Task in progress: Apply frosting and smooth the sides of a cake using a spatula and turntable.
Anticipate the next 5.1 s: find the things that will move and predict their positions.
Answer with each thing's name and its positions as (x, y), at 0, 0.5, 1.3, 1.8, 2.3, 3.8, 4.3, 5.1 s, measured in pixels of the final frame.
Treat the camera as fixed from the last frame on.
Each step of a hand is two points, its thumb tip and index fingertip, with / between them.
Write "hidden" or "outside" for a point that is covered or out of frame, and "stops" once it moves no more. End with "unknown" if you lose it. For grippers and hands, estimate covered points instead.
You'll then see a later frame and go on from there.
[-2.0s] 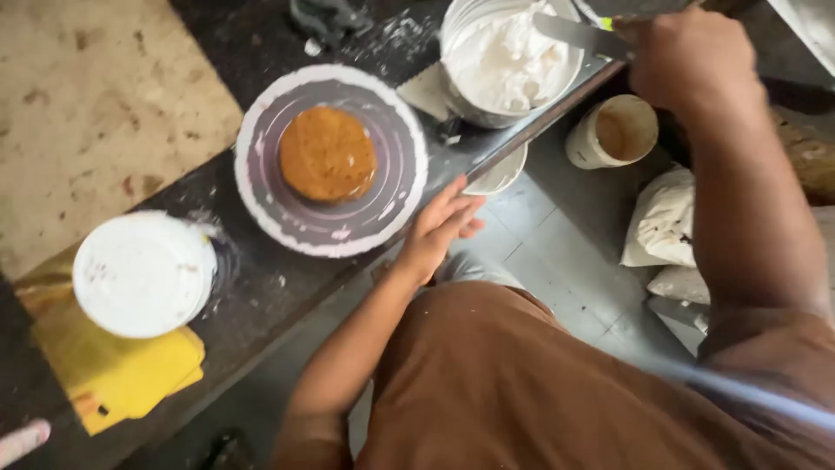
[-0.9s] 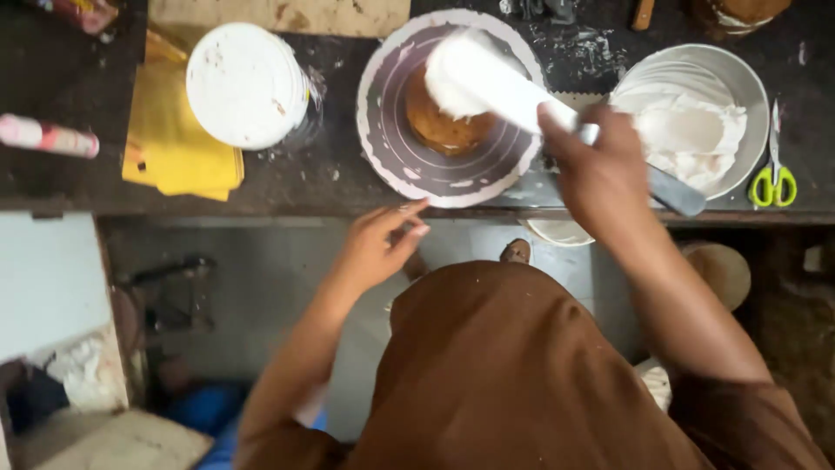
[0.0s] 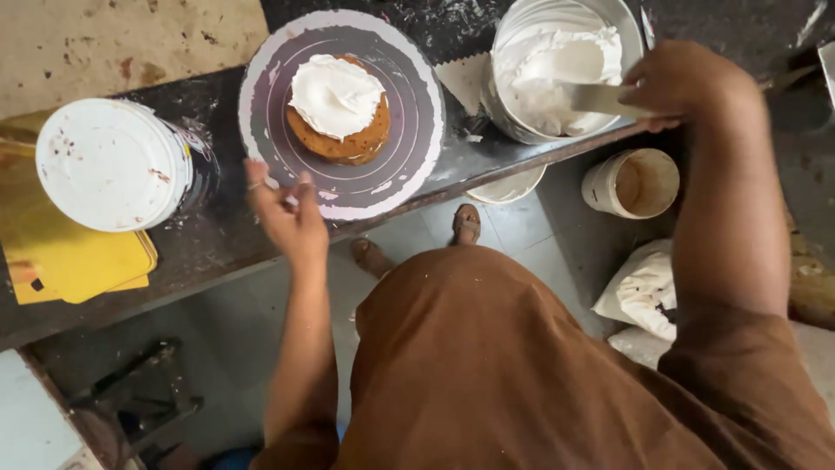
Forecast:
metal icing spatula with black handle: (633, 101) (489, 99) (446, 142) (435, 149) (435, 147) (436, 148) (456, 145) (424, 152)
small round layer cake: (338, 110) (347, 110) (346, 107) (350, 109) (355, 101) (357, 100) (346, 101) (349, 112)
left hand: (312, 178)/(276, 161) (295, 215)/(302, 207) (314, 205)/(312, 207) (294, 194)/(290, 194) (327, 209)/(328, 208) (249, 98)/(241, 100) (259, 96)/(255, 93) (315, 211)/(316, 212)
right hand: (634, 99)/(630, 94) (499, 161)/(475, 119) (462, 162)/(446, 138) (453, 173)/(441, 149) (446, 166)/(434, 138) (452, 163)/(438, 146) (463, 162)/(450, 136) (448, 171)/(434, 150)

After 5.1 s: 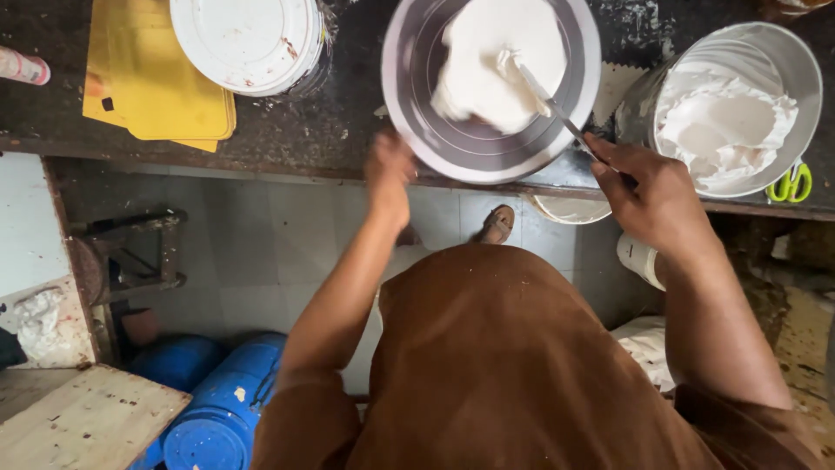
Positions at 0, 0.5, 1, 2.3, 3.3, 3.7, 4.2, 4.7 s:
metal icing spatula with black handle: (581, 137) (575, 139) (593, 93) (604, 120) (572, 140) (573, 133) outside (755, 134)
small round layer cake: (500, 64) (498, 61) (507, 56) hidden (499, 62) (506, 55) (492, 62) (483, 59)
left hand: (413, 149)/(410, 150) (401, 125)/(404, 116) (411, 136)/(403, 121) unknown
right hand: (597, 167)/(591, 139) (585, 167)/(581, 135) (589, 129)/(588, 112) (594, 148)/(602, 117) (585, 167)/(580, 133) (581, 164)/(577, 132) (826, 189)/(809, 160) (760, 137)/(752, 116)

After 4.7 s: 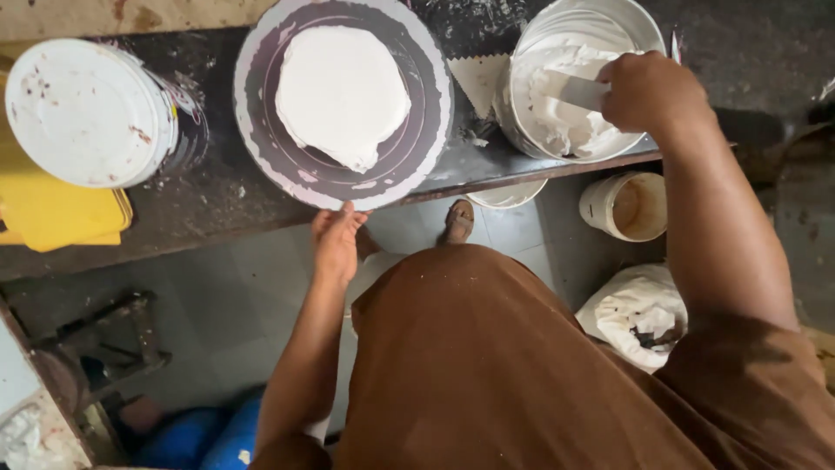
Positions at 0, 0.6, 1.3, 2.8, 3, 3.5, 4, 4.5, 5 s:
metal icing spatula with black handle: (607, 99) (629, 121) (224, 159) (244, 139) (243, 152) (249, 160) (234, 160) (237, 126) (371, 122)
round purple cake turntable: (343, 99) (339, 102) (331, 115) (340, 108) (337, 109) (339, 111) (329, 111) (342, 108) (354, 98)
small round layer cake: (342, 94) (341, 90) (336, 95) (351, 101) (345, 103) (344, 100) (332, 102) (346, 98) (362, 89)
left hand: (348, 206)/(348, 208) (316, 198)/(321, 202) (300, 188)/(313, 188) (328, 200)/(340, 198) (324, 199)/(337, 198) (317, 194)/(329, 192) (302, 190)/(317, 191) (318, 190)/(328, 187) (310, 187)/(321, 188)
right hand: (609, 103)/(600, 83) (619, 122)/(618, 109) (268, 188)/(267, 177) (266, 126)/(277, 119) (263, 144)/(267, 136) (280, 154)/(268, 141) (273, 158)/(269, 148) (288, 136)/(287, 130) unknown

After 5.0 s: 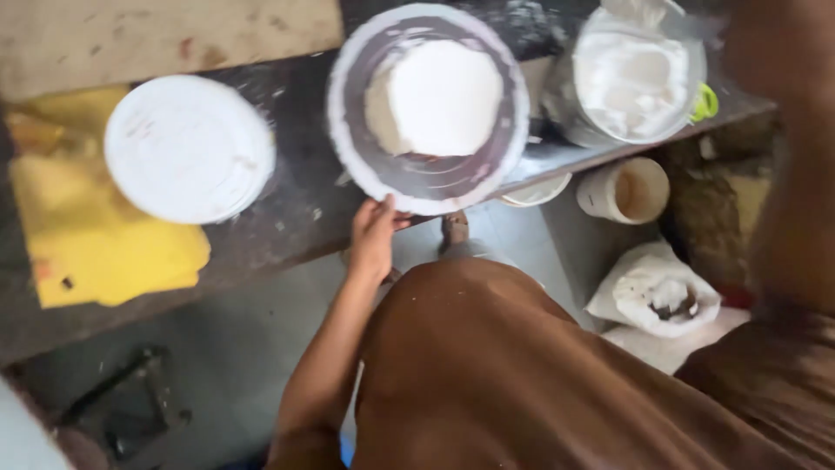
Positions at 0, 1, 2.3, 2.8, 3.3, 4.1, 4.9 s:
metal icing spatula with black handle: (500, 119) (686, 92) (375, 116) (360, 110) (391, 160) (392, 144) (378, 142)
round purple cake turntable: (428, 108) (424, 115) (418, 119) stops
small round layer cake: (436, 99) (421, 103) (422, 113) stops
left hand: (391, 199)/(398, 199) (372, 200)/(376, 194) (383, 195)/(393, 192) (393, 202)/(403, 202) (383, 200)/(399, 200) stops

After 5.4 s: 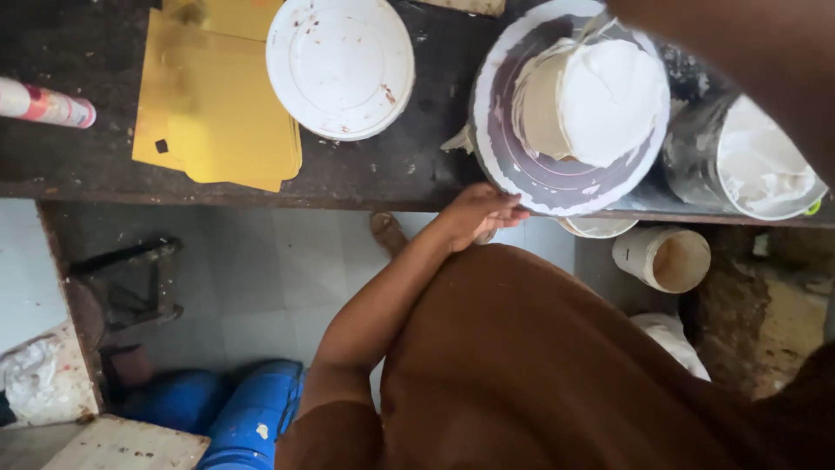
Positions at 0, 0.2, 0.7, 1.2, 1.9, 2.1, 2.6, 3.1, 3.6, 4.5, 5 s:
metal icing spatula with black handle: (598, 23) (679, 82) (817, 182) (787, 172) (760, 144) (661, 150) (554, 86) (549, 83) (556, 89) outside (789, 177)
round purple cake turntable: (570, 106) (576, 106) (563, 111) (566, 113) (573, 117) (565, 114) (557, 111) (554, 112) (554, 116) (567, 113) (571, 115)
small round layer cake: (590, 101) (593, 102) (568, 102) (570, 103) (586, 110) (582, 107) (573, 106) (569, 107) (569, 110) (576, 106) (577, 108)
left hand: (514, 198)/(516, 200) (510, 188)/(512, 191) (489, 182)/(491, 186) (493, 182)/(492, 186) (502, 193)/(502, 190) (504, 200)/(505, 196) (499, 192)/(502, 190) (489, 181)/(494, 183) (488, 178)/(493, 174) (482, 174)/(486, 172) (485, 172)/(490, 173)

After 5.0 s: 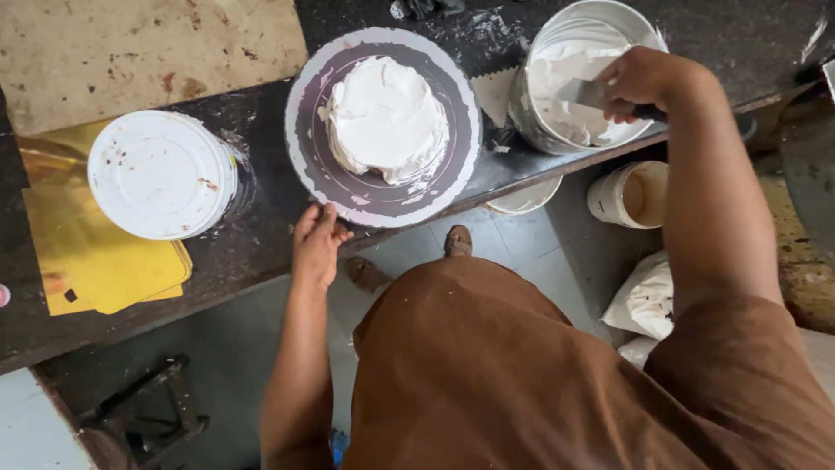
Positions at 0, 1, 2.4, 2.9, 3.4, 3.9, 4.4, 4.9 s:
metal icing spatula with black handle: (607, 98) (423, 136) (308, 155) (301, 156) (301, 156) (303, 153) (306, 150) (307, 146)
round purple cake turntable: (384, 127) (371, 138) (368, 137) (373, 138) (370, 138) (369, 138) (367, 139) (374, 140)
small round layer cake: (385, 119) (380, 125) (376, 130) (379, 130) (378, 134) (377, 135) (374, 135) (382, 136)
left hand: (330, 206)/(338, 205) (337, 215)/(342, 207) (357, 221)/(365, 216) (348, 214)/(357, 207) (349, 218)/(360, 208) (345, 220)/(356, 207) stops
right hand: (609, 100)/(594, 91) (448, 160)/(438, 125) (337, 122)/(321, 115) (325, 153)/(320, 146) (327, 164)/(318, 155) (332, 167)/(318, 157) (342, 161)/(329, 147) (343, 163)/(334, 153)

